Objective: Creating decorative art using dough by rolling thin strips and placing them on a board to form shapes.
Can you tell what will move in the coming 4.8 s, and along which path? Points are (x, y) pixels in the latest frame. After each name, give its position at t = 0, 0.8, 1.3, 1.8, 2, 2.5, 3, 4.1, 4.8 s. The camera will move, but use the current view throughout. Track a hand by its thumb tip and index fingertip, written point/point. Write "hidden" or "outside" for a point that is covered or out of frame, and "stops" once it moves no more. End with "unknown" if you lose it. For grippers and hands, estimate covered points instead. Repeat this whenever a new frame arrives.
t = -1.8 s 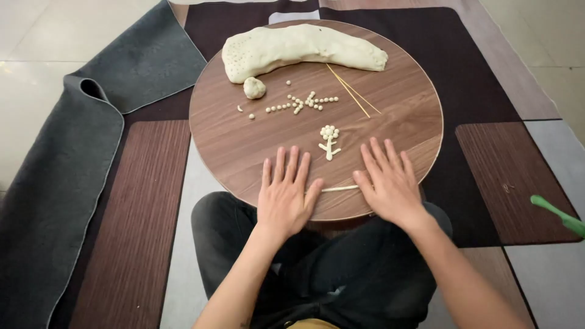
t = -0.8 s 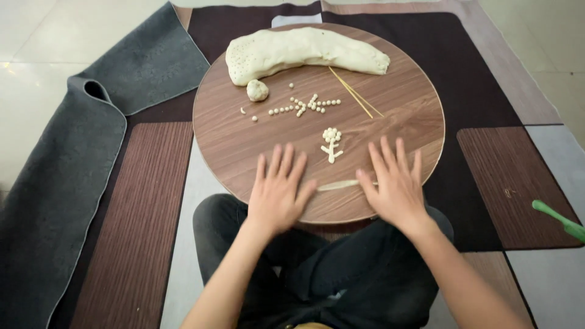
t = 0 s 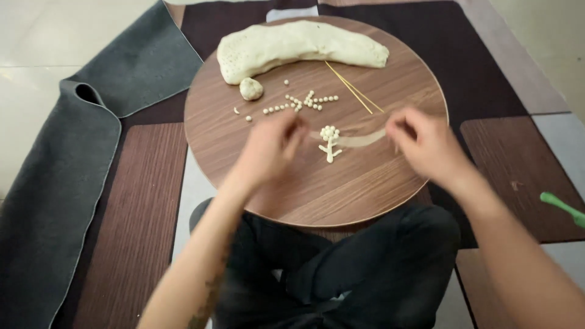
thin dough strip: (347, 142) (328, 119) stops
left hand: (303, 133)/(302, 128) (286, 121)/(285, 122) (283, 132)/(281, 130) (296, 138)/(294, 138) (299, 144)/(298, 144) (301, 156)/(305, 147) (301, 160)/(303, 150) (300, 159)/(297, 160) (215, 88)/(210, 82)
right hand: (390, 131)/(390, 130) (361, 124)/(363, 118) (373, 138)/(374, 134) (361, 142)/(362, 141) (359, 142)/(358, 143) (358, 159)/(358, 144) (360, 159)/(356, 150) (363, 158)/(365, 153) (399, 101)/(405, 107)

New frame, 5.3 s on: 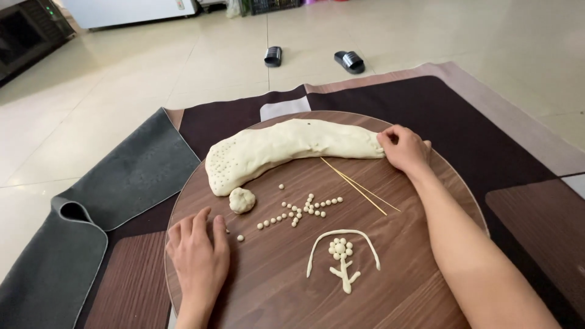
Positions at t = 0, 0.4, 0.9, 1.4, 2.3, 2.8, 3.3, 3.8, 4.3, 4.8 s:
left hand: (221, 222)/(208, 210) (223, 220)/(216, 214) (223, 218)/(216, 214) (223, 218)/(216, 214) (207, 221)/(210, 218) (280, 313)/(234, 284) (235, 224)/(192, 215) (261, 259)/(218, 246) (275, 272)/(230, 261) (278, 266)/(232, 254)
right hand: (380, 135)/(384, 138) (410, 132)/(413, 137) (388, 142)/(393, 141) (452, 119)/(443, 124) (239, 297)/(226, 286) outside/(289, 304) outside/(299, 307) (317, 322)/(306, 301) (328, 324)/(310, 304) (333, 325)/(312, 306)

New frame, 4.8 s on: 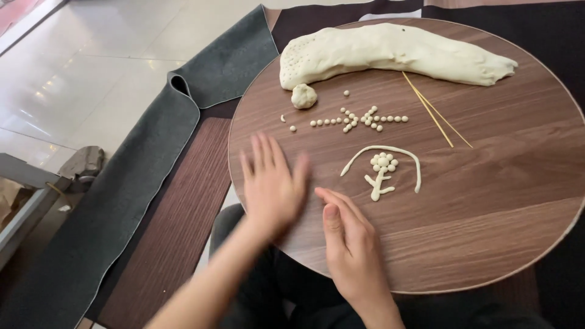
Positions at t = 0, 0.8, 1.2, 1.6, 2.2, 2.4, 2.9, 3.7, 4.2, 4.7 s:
thin dough strip: hidden (279, 197) (277, 192) (275, 188) (270, 191) (265, 176) (266, 206) (301, 226) (335, 247) (330, 229)
left hand: (305, 161)/(269, 140) (317, 185)/(281, 159) (281, 99)/(247, 91) (310, 173)/(285, 147) (313, 190)/(277, 160) (297, 157)/(277, 130) (310, 242)/(297, 198) (287, 232)/(293, 216) (336, 280)/(324, 228) (317, 248)/(306, 202)
right hand: (326, 208)/(317, 194) (322, 211)/(310, 198) (320, 208)/(310, 195) (319, 212)/(308, 200) (323, 211)/(309, 201) (318, 212)/(307, 202) (318, 218)/(312, 208) (331, 242)/(333, 230) (320, 282)/(340, 235) (343, 259)/(366, 221)

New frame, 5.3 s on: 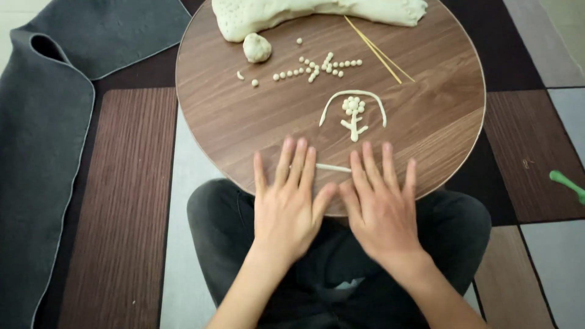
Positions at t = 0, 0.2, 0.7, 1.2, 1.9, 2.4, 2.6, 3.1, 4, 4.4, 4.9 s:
thin dough strip: (331, 167) (337, 175) (339, 174) (344, 168) (340, 172) (337, 167) (342, 161) (341, 174) (345, 163) (367, 151) (367, 152)
left hand: (335, 189)/(309, 148) (335, 216)/(307, 171) (324, 224)/(308, 183) (326, 197)/(301, 154) (329, 225)/(306, 180) (326, 207)/(307, 164) (317, 164)/(298, 134) (330, 208)/(310, 169) (294, 167)/(295, 160) (323, 143)/(335, 131) (321, 147)/(328, 137)
right hand: (341, 190)/(355, 154) (347, 216)/(356, 176) (374, 219)/(380, 184) (369, 201)/(386, 162) (367, 221)/(376, 179) (366, 203)/(371, 164) (371, 177)/(374, 145) (317, 212)/(317, 167) (398, 170)/(397, 166) (417, 151)/(407, 143) (412, 150)/(407, 145)

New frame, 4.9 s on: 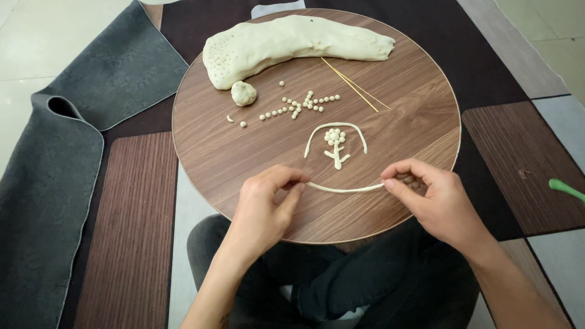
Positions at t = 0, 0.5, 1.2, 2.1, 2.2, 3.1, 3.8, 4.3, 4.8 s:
thin dough strip: (344, 191) (345, 169) (327, 212) (319, 200) (319, 202) (320, 205) (309, 210) (315, 206) (319, 211)
left hand: (299, 191)/(304, 181) (302, 173)/(309, 160) (317, 237)/(306, 205) (308, 245)/(291, 203) (308, 255)/(292, 212) (285, 205)/(264, 177) (282, 223)/(254, 190) (310, 243)/(288, 206) (307, 243)/(285, 207)
right hand: (388, 185)/(383, 180) (387, 164)/(384, 152) (359, 230)/(356, 200) (360, 232)/(361, 194) (361, 238)/(365, 200) (280, 221)/(284, 185) (269, 229)/(271, 192) (294, 248)/(292, 205) (294, 249)/(293, 209)

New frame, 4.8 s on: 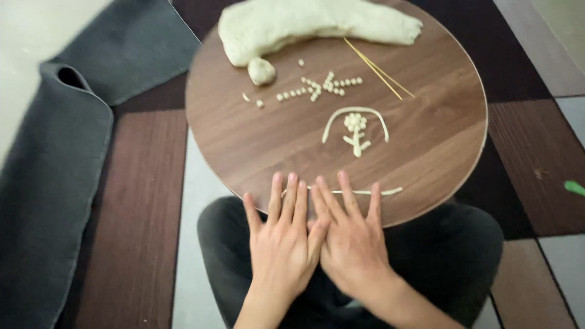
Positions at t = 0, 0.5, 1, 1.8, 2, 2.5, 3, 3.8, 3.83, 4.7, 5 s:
thin dough strip: (340, 192) (341, 189) (345, 187) (344, 186) (355, 183) (366, 177) (377, 173) (366, 174) (366, 171) (362, 181) (363, 172)
left hand: (326, 224)/(305, 186) (311, 240)/(296, 198) (312, 219)/(297, 179) (293, 189)/(292, 185) (306, 173)/(307, 167) (315, 163)/(316, 161) (328, 160)/(332, 156) (322, 158)/(324, 156) (322, 158)/(324, 156) (318, 163)/(319, 158) (326, 145)/(325, 146)
right hand: (311, 229)/(313, 189) (359, 238)/(364, 196) (362, 223)/(372, 182) (402, 185)/(395, 184) (412, 178)/(405, 173) (423, 176)/(416, 171) (431, 169)/(426, 164) (420, 167)/(416, 163) (421, 167)/(417, 162) (416, 170)/(411, 163) (413, 155)/(407, 150)

